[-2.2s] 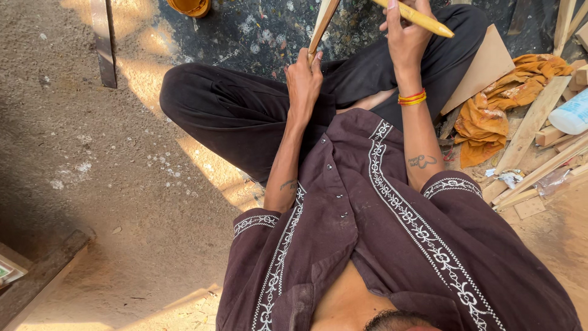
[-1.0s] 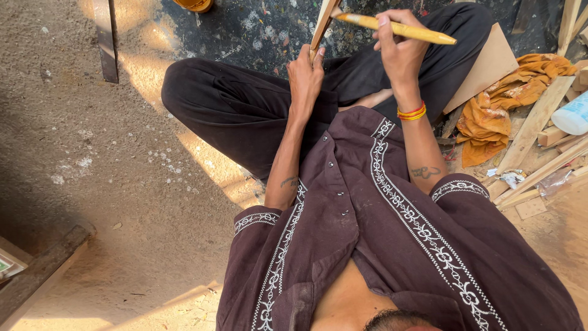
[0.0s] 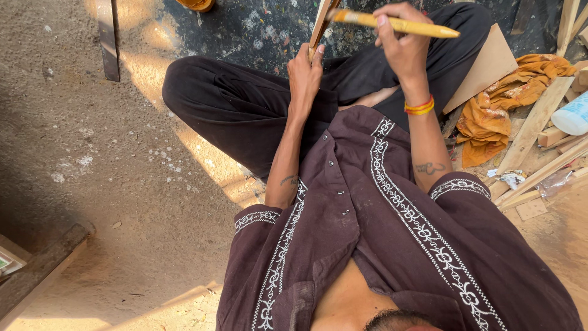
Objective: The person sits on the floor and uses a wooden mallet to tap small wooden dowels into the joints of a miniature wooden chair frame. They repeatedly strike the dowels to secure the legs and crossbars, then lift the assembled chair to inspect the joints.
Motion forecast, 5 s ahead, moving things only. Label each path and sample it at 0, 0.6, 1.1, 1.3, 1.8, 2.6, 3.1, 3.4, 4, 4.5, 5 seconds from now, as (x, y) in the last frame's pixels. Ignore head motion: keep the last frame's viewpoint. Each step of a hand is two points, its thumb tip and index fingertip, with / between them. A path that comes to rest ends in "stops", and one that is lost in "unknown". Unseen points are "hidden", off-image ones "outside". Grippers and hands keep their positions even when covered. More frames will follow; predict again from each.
paintbrush with yellow wooden handle: (393, 24) (438, 15) (419, 21) (409, 23) (366, 65) (328, 51) (379, 32) (399, 20) outside outside outside
fan-shaped wooden stick frame: (324, 16) (326, 16) (324, 19) (325, 16) (326, 17) (316, 25) (322, 21) (314, 22) outside outside outside
left hand: (321, 45)/(315, 51) (321, 47)/(316, 53) (321, 46)/(316, 52) (322, 45)/(316, 51) (319, 47)/(317, 47) (317, 51)/(313, 54) (318, 49)/(317, 56) (315, 47)/(317, 61) (312, 40)/(319, 58) (330, 40)/(336, 58) (361, 38)/(364, 52)
right hand: (381, 14)/(378, 14) outside/(402, 1) outside (386, 5)/outside (361, 45)/(360, 43) (322, 24)/(315, 1) (368, 13)/(373, 3) (378, 3)/(380, 5) outside outside outside

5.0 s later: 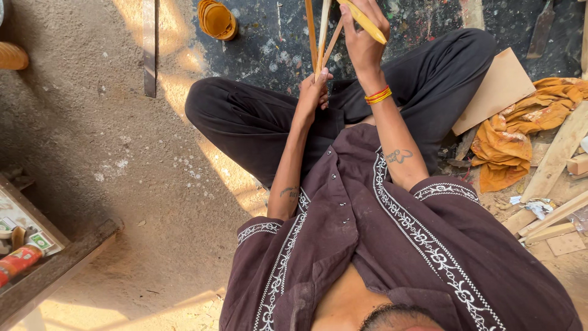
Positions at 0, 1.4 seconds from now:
fan-shaped wooden stick frame: (323, 30) (345, 34)
left hand: (326, 65)/(333, 77) (351, 73)/(349, 76)
right hand: (344, 4)/outside outside/(374, 7)

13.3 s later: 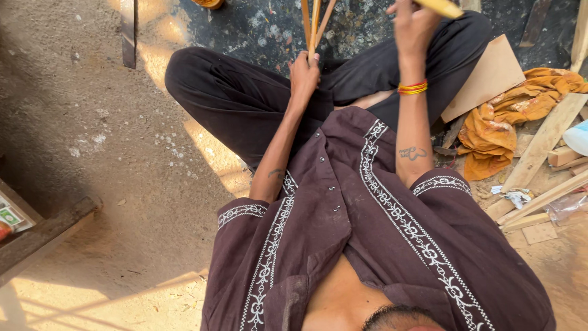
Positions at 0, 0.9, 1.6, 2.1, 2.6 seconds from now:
paintbrush with yellow wooden handle: (436, 5) (416, 32) (411, 19) (341, 17) outside
fan-shaped wooden stick frame: (315, 20) (341, 21) (335, 20) (318, 8) outside
left hand: (318, 47)/(316, 51) (342, 43)/(341, 50) (335, 44)/(335, 51) (320, 35)/(318, 42) (317, 25)/(311, 26)
right hand: outside (408, 17)/(409, 12) outside/(394, 3) (332, 14)/(334, 12) outside

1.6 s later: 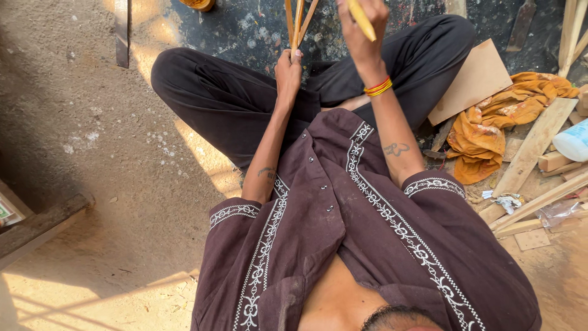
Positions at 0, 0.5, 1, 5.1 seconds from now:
paintbrush with yellow wooden handle: (359, 16) (297, 14) outside hidden
fan-shaped wooden stick frame: (298, 18) (285, 8) outside outside
left hand: (298, 42)/(300, 49) (285, 33)/(284, 40) (277, 23)/(274, 23) outside
right hand: outside (288, 11)/(291, 9) outside unknown

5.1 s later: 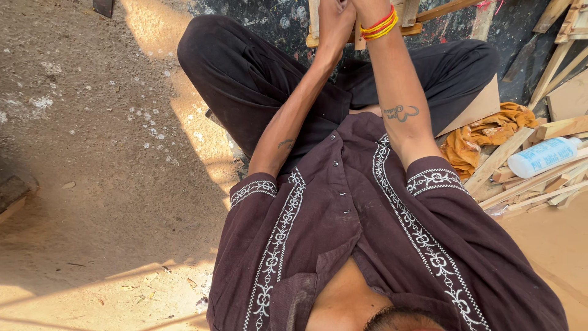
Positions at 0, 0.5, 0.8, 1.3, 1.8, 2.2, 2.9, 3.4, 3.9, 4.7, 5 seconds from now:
paintbrush with yellow wooden handle: hidden hidden hidden (566, 98) (513, 103) (479, 93) (515, 110) (510, 112) (510, 105) (526, 117) (487, 107)
miniature wooden model with slatted base: (360, 23) (357, 24) (363, 23) (355, 24) (354, 26) (351, 22) outside outside outside (298, 3) (299, 6)
left hand: outside/(345, 4) outside outside/(356, 2) outside/(348, 9) outside/(341, 9) outside/(343, 2) (343, 8)/outside (347, 15)/outside (353, 19)/outside (344, 14)/outside (345, 13)/outside

